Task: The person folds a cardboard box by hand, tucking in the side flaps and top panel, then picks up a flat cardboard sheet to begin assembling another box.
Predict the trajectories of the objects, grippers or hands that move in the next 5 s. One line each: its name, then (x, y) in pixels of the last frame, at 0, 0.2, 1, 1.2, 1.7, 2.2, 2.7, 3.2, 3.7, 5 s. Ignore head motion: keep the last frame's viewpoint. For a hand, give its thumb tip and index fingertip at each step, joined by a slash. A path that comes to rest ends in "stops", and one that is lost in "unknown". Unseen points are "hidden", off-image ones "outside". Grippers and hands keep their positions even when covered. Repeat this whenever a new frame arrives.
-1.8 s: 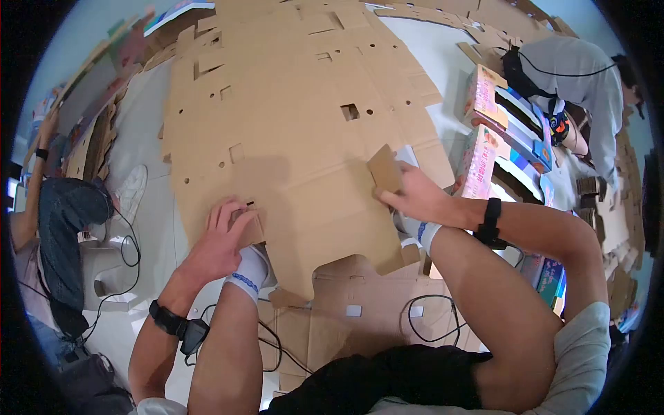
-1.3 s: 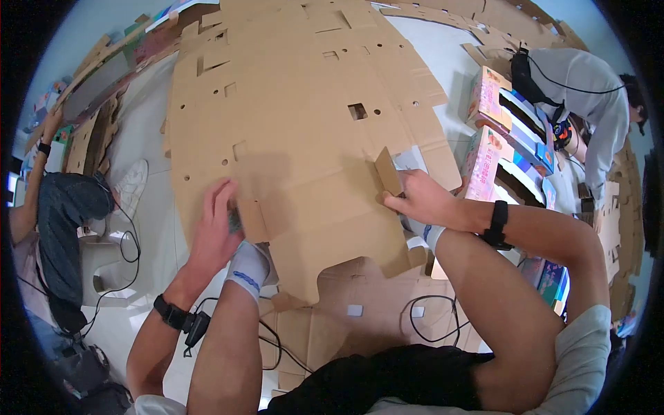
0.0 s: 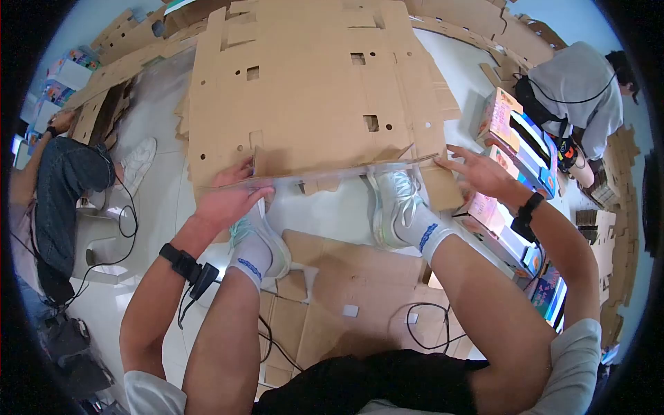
printed cardboard fruit box: (309, 88) (308, 85) (330, 83) (327, 84) (321, 84) (314, 85) (313, 84) (317, 84) (318, 84) (327, 82)
left hand: (268, 193)/(267, 182) (272, 185)/(261, 179) (304, 193)/(284, 172) (305, 193)/(290, 172) (300, 196)/(274, 185) (277, 199)/(270, 189) (282, 199)/(275, 190) (285, 196)/(275, 186) (283, 201)/(276, 189) (356, 180)/(358, 163)
right hand: (459, 188)/(437, 161) (453, 159)/(451, 144) (433, 144)/(432, 142) (397, 160)/(391, 154) (372, 165)/(369, 103) (383, 191)/(349, 172) (366, 191)/(374, 176) (362, 159)/(358, 154) (375, 179)/(369, 177) (360, 156)/(352, 158)

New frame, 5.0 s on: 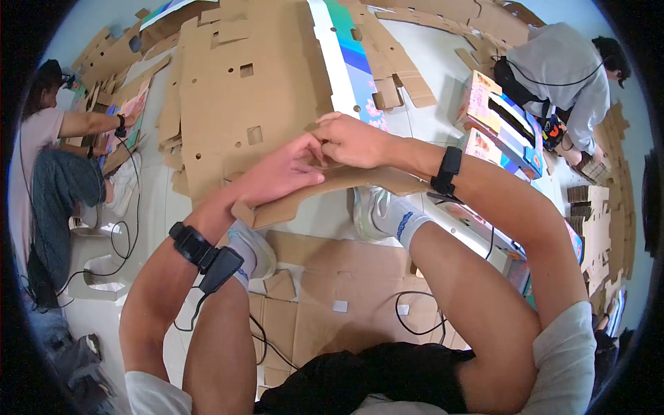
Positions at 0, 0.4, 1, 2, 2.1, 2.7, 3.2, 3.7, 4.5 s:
printed cardboard fruit box: (288, 83) (292, 83) (299, 84) (289, 86) (287, 88) (286, 91) (291, 97) (288, 99) (305, 95)
left hand: (323, 176)/(326, 159) (333, 176)/(336, 160) (343, 173)/(355, 157) (315, 183)/(348, 165) (311, 185)/(344, 164) (194, 197)/(195, 187) (195, 198)/(208, 171) (215, 225)/(224, 195) (265, 169)/(272, 143)
right hand: (328, 152)/(321, 154) (333, 136)/(320, 143) (338, 113)/(330, 118) (345, 147)/(367, 117) (342, 149)/(368, 118) (345, 139)/(366, 114) (356, 133)/(370, 110) (355, 130)/(363, 108) (352, 132)/(374, 120)

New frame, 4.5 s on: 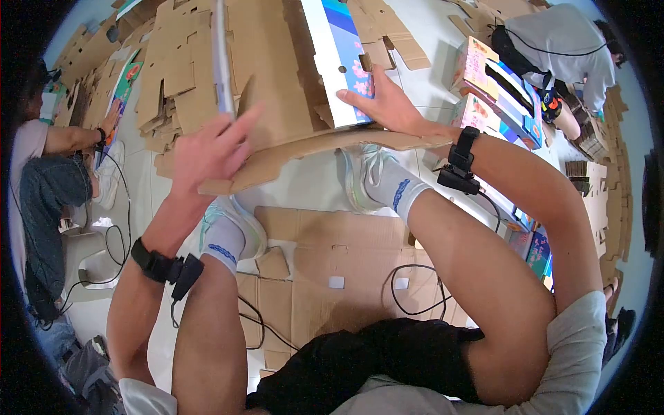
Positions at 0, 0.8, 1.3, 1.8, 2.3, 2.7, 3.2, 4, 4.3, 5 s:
printed cardboard fruit box: (285, 57) (295, 58) (290, 60) (290, 51) (281, 37) (278, 38) (263, 15) outside (373, 236) (318, 234)
left hand: (244, 140)/(250, 110) (282, 139)/(294, 130) (263, 157)/(283, 130) (269, 144)/(258, 128) (283, 124)/(268, 106) (264, 119)/(238, 107) (245, 113)/(208, 91) outside outside/(234, 365) (292, 379)/(247, 326)
right hand: (339, 94)/(364, 82) (336, 91)/(347, 70) (331, 102)/(360, 78) (336, 93)/(356, 78) (364, 36)/(344, 53) (355, 42)/(341, 61) (360, 10)/(342, 30) (537, 395)/(580, 321) (472, 362)/(485, 305) (403, 317)/(405, 283)

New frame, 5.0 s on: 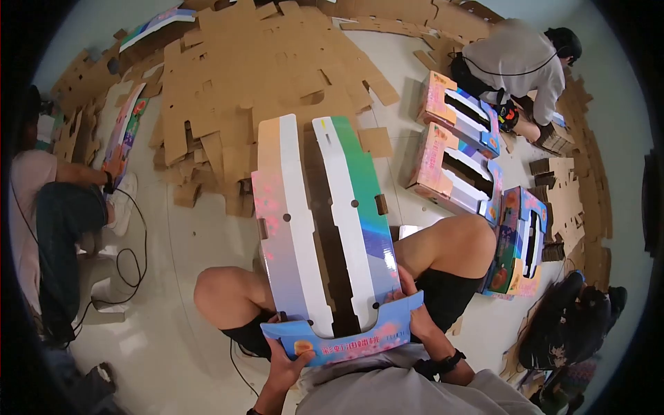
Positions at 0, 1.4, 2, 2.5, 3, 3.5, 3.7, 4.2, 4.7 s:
left hand: (317, 353)/(275, 316) (273, 327)/(285, 301) (294, 319)/(291, 302) (292, 309)/(286, 303) (294, 309)/(283, 293) (292, 314)/(295, 301) (289, 313)/(290, 296) (291, 314)/(276, 296) (291, 317)/(278, 299)
right hand: (394, 289)/(392, 266) (412, 272)/(402, 261) (407, 273)/(395, 258) (396, 258)/(391, 240) (390, 272)/(392, 248) (402, 296)/(402, 265) (400, 283)/(398, 256) (389, 283)/(393, 260) (382, 287)/(387, 262)

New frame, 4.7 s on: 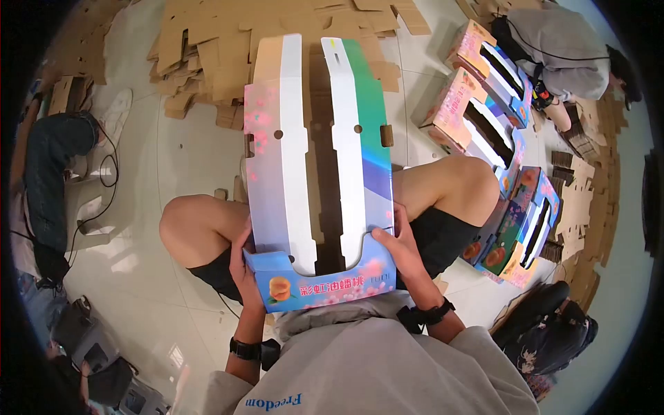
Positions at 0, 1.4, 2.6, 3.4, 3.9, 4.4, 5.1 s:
printed cardboard fruit box: (321, 168) (325, 166) (355, 180) (335, 189) (325, 194) (313, 197) (318, 203)
left hand: (260, 247)/(249, 223) (257, 268)/(251, 249) (278, 268)/(263, 236) (282, 279)/(262, 251) (329, 268)/(318, 263) (325, 270)/(305, 270) (295, 162)/(283, 125)
right hand: (370, 231)/(381, 203) (378, 233)/(384, 206) (396, 269)/(408, 235) (394, 269)/(399, 231) (355, 267)/(352, 243) (336, 269)/(344, 264) (330, 122)/(340, 82)

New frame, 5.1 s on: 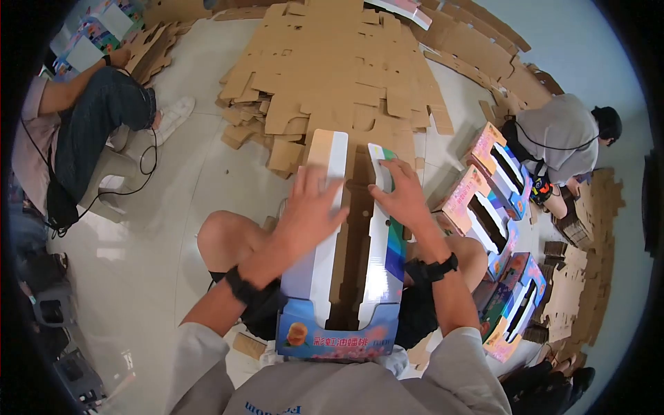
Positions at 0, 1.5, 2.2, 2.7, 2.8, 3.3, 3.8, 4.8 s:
printed cardboard fruit box: (348, 247) (352, 247) (357, 257) (357, 258) (363, 253) (370, 253) (361, 253) (367, 238)
left hand: (342, 210)/(342, 180) (339, 175)/(328, 156) (342, 171)/(334, 172) (322, 160)/(320, 154) (280, 142)/(280, 137) (335, 124)/(346, 132) (324, 126)/(329, 126) (296, 137)/(309, 132)
right hand: (370, 189)/(383, 162) (369, 172)/(373, 157) (381, 175)/(376, 177) (379, 174)/(385, 185) (391, 172)/(397, 185) (401, 172)/(407, 186) (465, 158)/(449, 149) (465, 163)/(439, 160)

